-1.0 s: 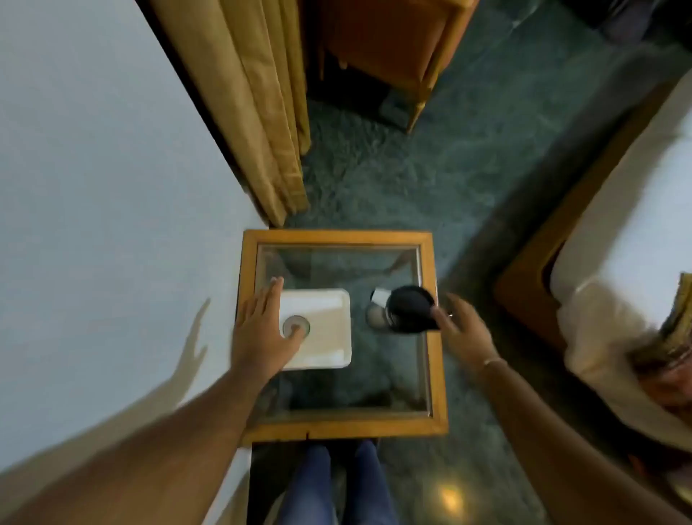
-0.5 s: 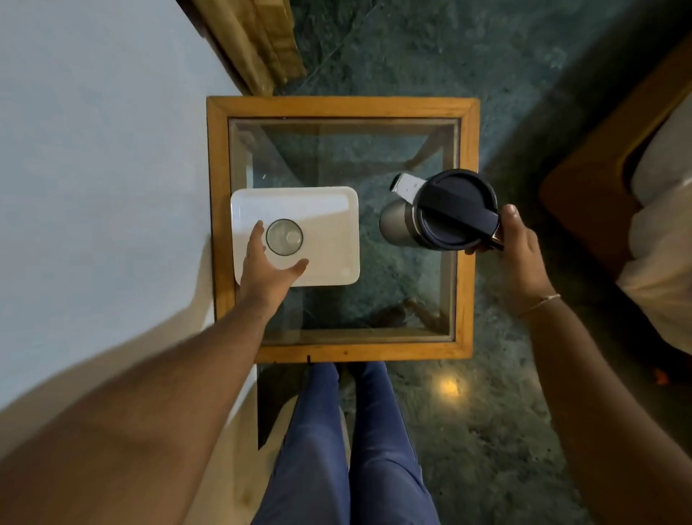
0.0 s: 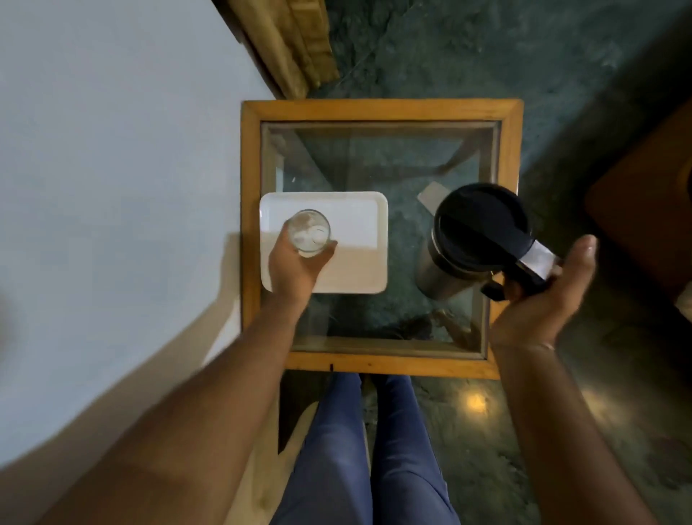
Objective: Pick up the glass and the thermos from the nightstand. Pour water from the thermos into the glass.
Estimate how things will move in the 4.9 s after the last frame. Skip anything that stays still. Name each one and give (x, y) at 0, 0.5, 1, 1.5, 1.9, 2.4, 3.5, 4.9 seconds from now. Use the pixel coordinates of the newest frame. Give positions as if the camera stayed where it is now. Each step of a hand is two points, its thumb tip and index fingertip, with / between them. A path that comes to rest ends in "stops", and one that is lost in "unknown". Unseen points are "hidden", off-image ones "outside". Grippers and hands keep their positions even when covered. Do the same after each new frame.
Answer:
clear drinking glass: (309, 232) (203, 160) hidden hidden hidden hidden hidden hidden
left hand: (336, 239)/(304, 219) (323, 219)/(229, 91) unknown

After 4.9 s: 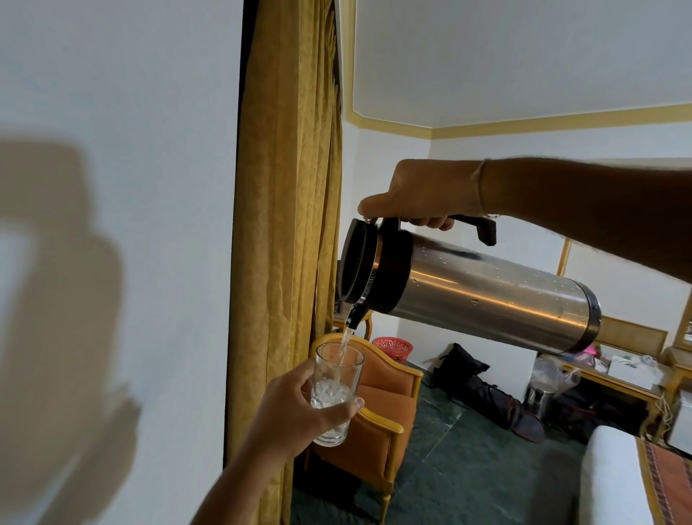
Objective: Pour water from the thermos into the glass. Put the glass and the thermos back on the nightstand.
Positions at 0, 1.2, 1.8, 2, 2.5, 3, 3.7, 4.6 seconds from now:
clear drinking glass: (335, 393) (340, 393) (343, 395) (340, 394) (335, 400) outside outside outside
steel thermos with black lid: (465, 289) (470, 315) (470, 315) (465, 318) (446, 369) outside outside outside
left hand: (365, 404)/(340, 374) (366, 403)/(339, 379) (368, 408)/(341, 379) (367, 408)/(340, 382) (361, 409)/(337, 386) outside/(298, 520) outside outside
right hand: (357, 206)/(408, 215) (371, 228)/(419, 240) (365, 232)/(415, 243) (367, 235)/(416, 245) (423, 248)/(462, 287) (466, 514)/outside outside outside

